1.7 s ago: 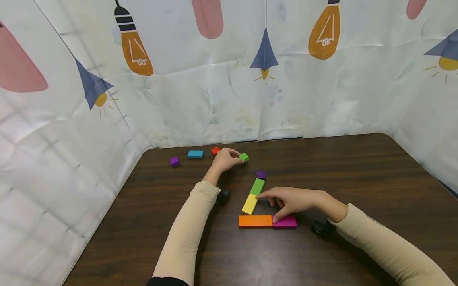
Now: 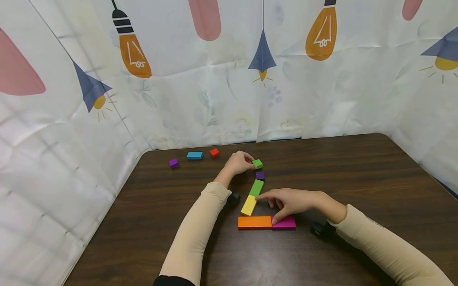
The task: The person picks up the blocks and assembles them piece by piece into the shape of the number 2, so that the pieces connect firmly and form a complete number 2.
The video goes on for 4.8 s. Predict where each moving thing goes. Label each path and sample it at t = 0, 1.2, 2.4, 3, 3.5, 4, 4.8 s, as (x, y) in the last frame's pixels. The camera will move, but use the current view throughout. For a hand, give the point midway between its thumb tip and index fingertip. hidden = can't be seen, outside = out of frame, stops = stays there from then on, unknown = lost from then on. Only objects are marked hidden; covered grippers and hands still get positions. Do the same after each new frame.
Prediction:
left hand: (249, 166) (250, 168) (249, 168) (249, 169) (249, 169) (248, 166) (218, 148)

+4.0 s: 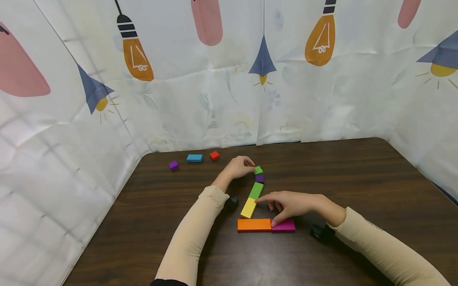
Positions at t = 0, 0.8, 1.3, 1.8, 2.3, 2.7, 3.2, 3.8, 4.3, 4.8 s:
small red cube: (215, 156) (215, 156) (215, 156) (215, 156) (215, 156) (217, 156) (218, 157) (221, 159) (227, 163) (233, 162)
left hand: (248, 169) (219, 150) (205, 151) (204, 154) (206, 155) (207, 156) (209, 158) (212, 160) (218, 164) (224, 163)

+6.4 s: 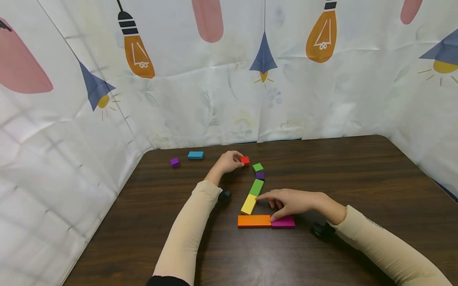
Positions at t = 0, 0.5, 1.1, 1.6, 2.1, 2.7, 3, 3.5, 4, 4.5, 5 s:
left hand: (236, 162) (238, 163) (239, 164) (239, 164) (240, 164) (240, 165) (240, 165) (240, 164) (238, 163) (224, 155) (204, 152)

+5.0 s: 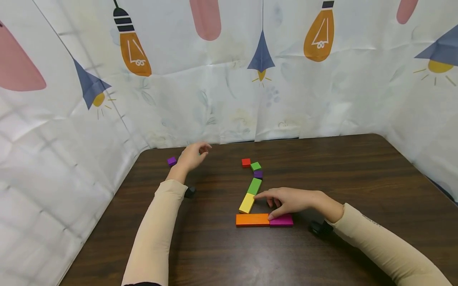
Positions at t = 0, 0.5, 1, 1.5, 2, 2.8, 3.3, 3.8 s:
blue rectangular block: (193, 154) (193, 154) (193, 154) (196, 154) (195, 154) (196, 154) (202, 157) (207, 159)
left hand: (202, 151) (187, 152) (188, 151) (187, 152) (188, 154) (190, 154) (197, 156) (202, 158)

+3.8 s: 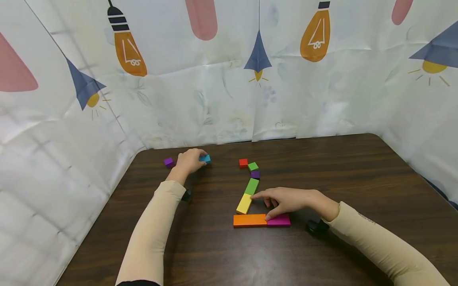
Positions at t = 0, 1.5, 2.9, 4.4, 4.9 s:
blue rectangular block: (204, 160) (220, 160) (229, 163) (233, 165) (232, 165)
left hand: (199, 159) (215, 160) (225, 163) (229, 166) (229, 166)

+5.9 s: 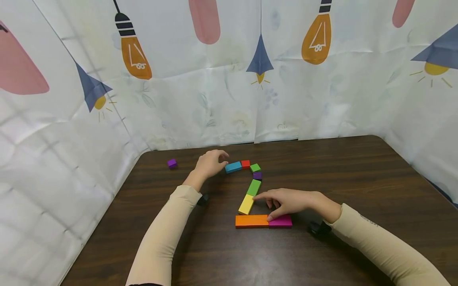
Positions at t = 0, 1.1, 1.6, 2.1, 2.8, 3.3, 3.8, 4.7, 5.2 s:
left hand: (221, 161) (185, 157) (170, 158) (161, 159) (161, 160) (162, 162) (163, 163) (159, 160) (165, 155)

